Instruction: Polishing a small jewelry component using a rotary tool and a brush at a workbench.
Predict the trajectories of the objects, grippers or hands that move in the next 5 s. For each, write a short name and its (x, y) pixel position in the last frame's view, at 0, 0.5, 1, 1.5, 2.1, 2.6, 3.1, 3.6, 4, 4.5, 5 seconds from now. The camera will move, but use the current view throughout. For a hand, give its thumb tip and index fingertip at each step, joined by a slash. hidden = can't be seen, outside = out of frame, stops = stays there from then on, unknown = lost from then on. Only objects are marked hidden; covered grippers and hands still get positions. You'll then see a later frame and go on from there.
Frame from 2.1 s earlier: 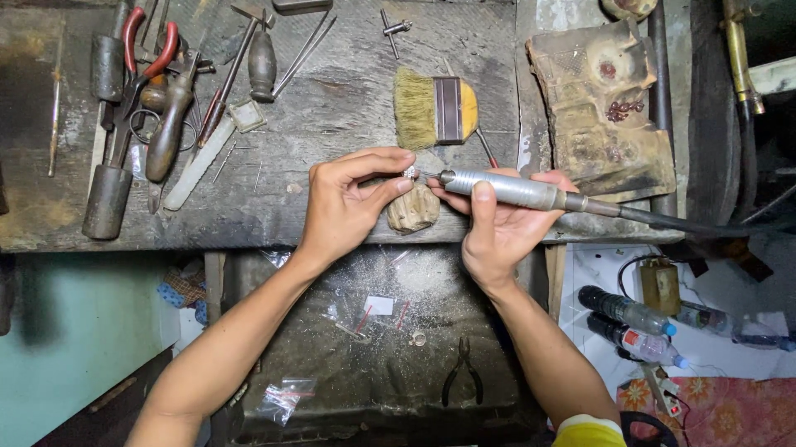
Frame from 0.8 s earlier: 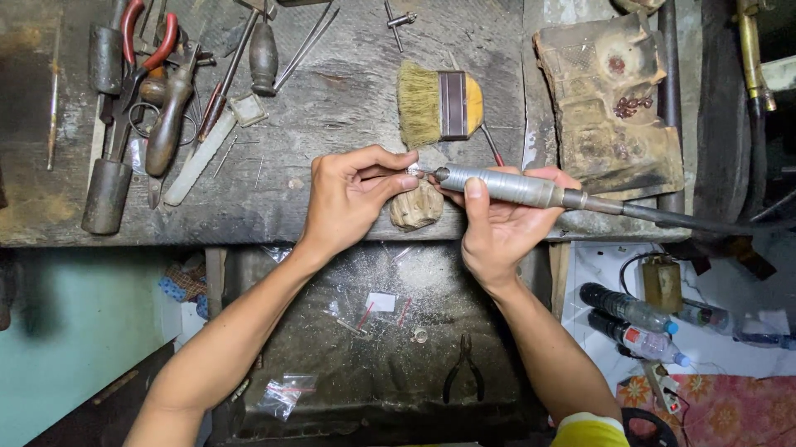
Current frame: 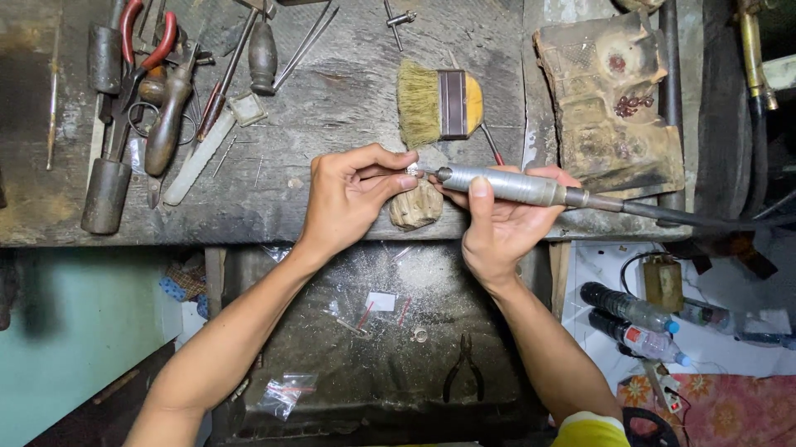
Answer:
left hand: (414, 181)/(412, 163) (404, 169)/(414, 153) (417, 182)/(417, 154) stops

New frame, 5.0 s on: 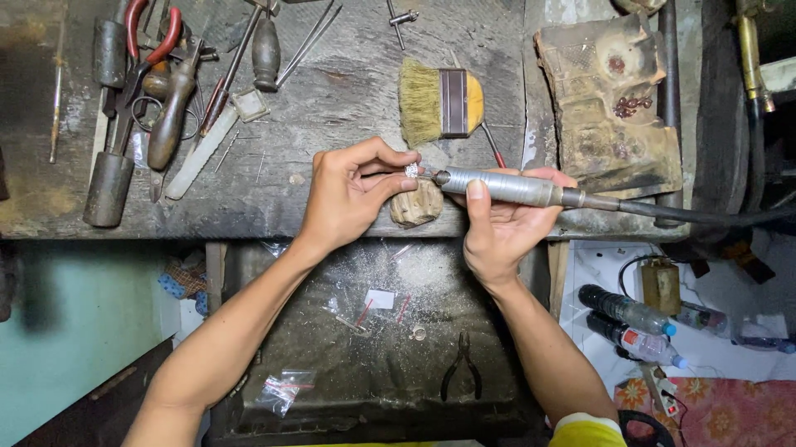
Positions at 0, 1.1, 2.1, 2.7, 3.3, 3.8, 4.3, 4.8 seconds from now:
left hand: (415, 181)/(411, 162) (414, 182)/(409, 161) (416, 180)/(416, 144) stops

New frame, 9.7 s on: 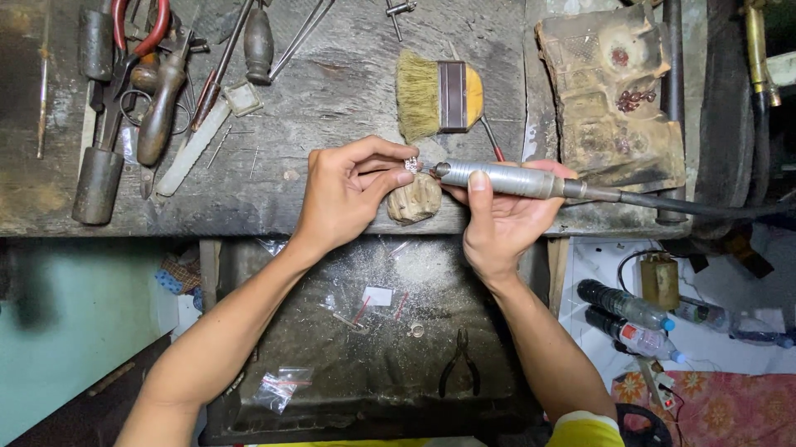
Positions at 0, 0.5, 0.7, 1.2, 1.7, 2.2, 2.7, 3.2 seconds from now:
silver rotary tool handpiece: (506, 180) (507, 176) (507, 174) (506, 172) (506, 170) (507, 169) (512, 171) (518, 169)
right hand: (479, 169)/(532, 163) (478, 168)/(531, 157) (478, 169)/(527, 157) (479, 166)/(525, 155) (479, 164)/(521, 152) (479, 162)/(520, 151) (490, 164)/(529, 153) (503, 171)/(541, 157)

